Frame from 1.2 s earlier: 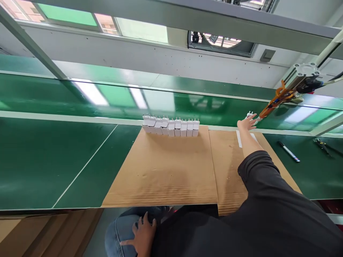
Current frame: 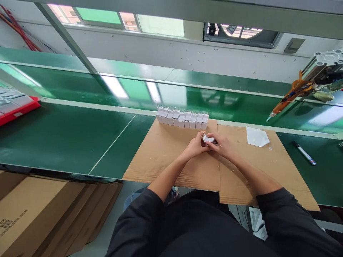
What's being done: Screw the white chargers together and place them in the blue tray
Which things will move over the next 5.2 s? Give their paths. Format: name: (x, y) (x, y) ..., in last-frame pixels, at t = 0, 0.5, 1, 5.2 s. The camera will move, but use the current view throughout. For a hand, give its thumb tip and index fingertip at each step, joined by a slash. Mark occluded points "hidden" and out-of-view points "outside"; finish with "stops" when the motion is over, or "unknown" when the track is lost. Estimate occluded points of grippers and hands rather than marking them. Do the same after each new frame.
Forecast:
left hand: (211, 149)/(207, 133) (211, 148)/(210, 141) (211, 148)/(210, 141) (93, 138)/(89, 130)
right hand: (207, 143)/(206, 137) (214, 143)/(213, 142) (213, 144)/(212, 144) unknown

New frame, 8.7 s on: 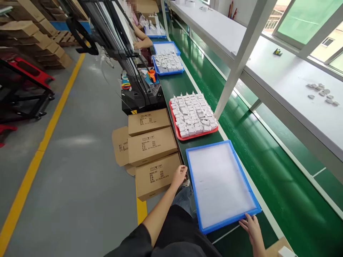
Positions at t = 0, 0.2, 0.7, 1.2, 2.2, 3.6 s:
empty blue tray: (221, 183) (211, 170) (207, 161) (199, 134) (193, 113) (229, 207)
red tray of white chargers: (193, 116) (193, 116) (190, 102) (182, 85) (174, 72) (202, 107)
left hand: (188, 169)/(188, 169) (187, 157)/(184, 156) (182, 148)/(180, 149) (177, 124)/(175, 126) (178, 127)/(174, 121) (204, 214)/(209, 203)
right hand: (241, 210)/(247, 211) (231, 197)/(238, 199) (226, 183)/(232, 187) (214, 150)/(220, 153) (208, 128)/(211, 129) outside

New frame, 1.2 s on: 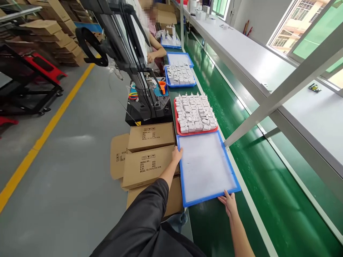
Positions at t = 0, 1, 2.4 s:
empty blue tray: (206, 166) (200, 138) outside
red tray of white chargers: (195, 114) (190, 98) (216, 142)
left hand: (182, 148)/(179, 148) (183, 150)/(179, 143) outside
right hand: (223, 189)/(228, 191) (216, 155)/(220, 156) outside

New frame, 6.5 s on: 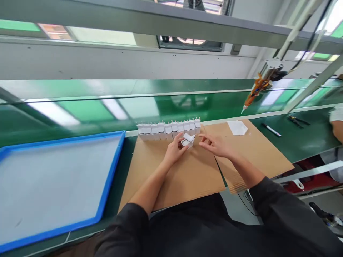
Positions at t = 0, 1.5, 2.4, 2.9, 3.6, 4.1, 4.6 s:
white charger: (187, 140) (182, 139) (187, 138) (204, 130) hidden hidden hidden
left hand: (187, 146)/(183, 133) (185, 143)/(182, 139) (190, 147)/(184, 140) (189, 147)/(191, 143) (140, 133)/(126, 130) (145, 133)/(135, 130) (141, 133)/(129, 130)
right hand: (200, 145)/(197, 139) (183, 137)/(183, 137) (185, 137)/(189, 139) (201, 129)/(203, 130) (201, 121)/(202, 121) (199, 121)/(199, 122) (197, 120)/(198, 118)

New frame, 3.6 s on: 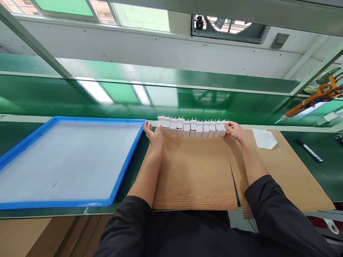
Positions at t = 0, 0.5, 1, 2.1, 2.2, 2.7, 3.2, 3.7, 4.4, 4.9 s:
row of white chargers: (192, 128) (191, 128) (190, 126) (185, 128) (185, 128) (182, 127) (184, 126) stops
left hand: (160, 126)/(148, 121) (165, 127)/(156, 122) (161, 126)/(151, 121) (156, 134)/(149, 129) (157, 134)/(149, 130) (161, 135)/(147, 130) (164, 133)/(148, 130) (181, 138)/(182, 139) (150, 125)/(148, 121) (156, 129)/(149, 119)
right hand: (224, 125)/(224, 125) (222, 125)/(221, 125) (220, 124)/(220, 121) (219, 126)/(219, 125) (219, 126)/(219, 125) (216, 128)/(215, 123) (212, 134)/(214, 123) (212, 134)/(214, 123) (214, 135)/(214, 123) (216, 135)/(216, 124)

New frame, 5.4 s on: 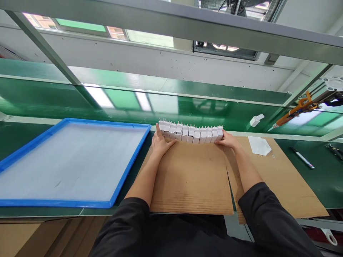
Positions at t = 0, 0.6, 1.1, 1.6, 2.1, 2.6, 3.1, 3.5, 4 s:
white charger: (256, 121) (256, 121) (256, 121) (232, 114) (224, 138) (218, 168) (200, 158) (202, 135) (265, 148)
row of white chargers: (191, 133) (187, 132) (183, 131) stops
orange suspended dispenser tool: (300, 109) (300, 109) (300, 109) (300, 109) (300, 109) (300, 109) (284, 106) (280, 115) (312, 123)
left hand: (175, 140)/(155, 124) (171, 137)/(150, 125) (173, 141)/(150, 124) (172, 136)/(151, 121) (184, 140)/(174, 123) (206, 165)/(210, 155) (206, 163)/(204, 156) (200, 153)/(199, 144) (212, 153)/(213, 140)
right hand: (215, 142)/(217, 131) (208, 139)/(218, 127) (207, 141)/(216, 127) (229, 119)/(235, 118) (229, 145)/(230, 142) (245, 148)/(246, 141) (267, 110)/(273, 104) (253, 132)/(260, 116) (253, 152)/(256, 122)

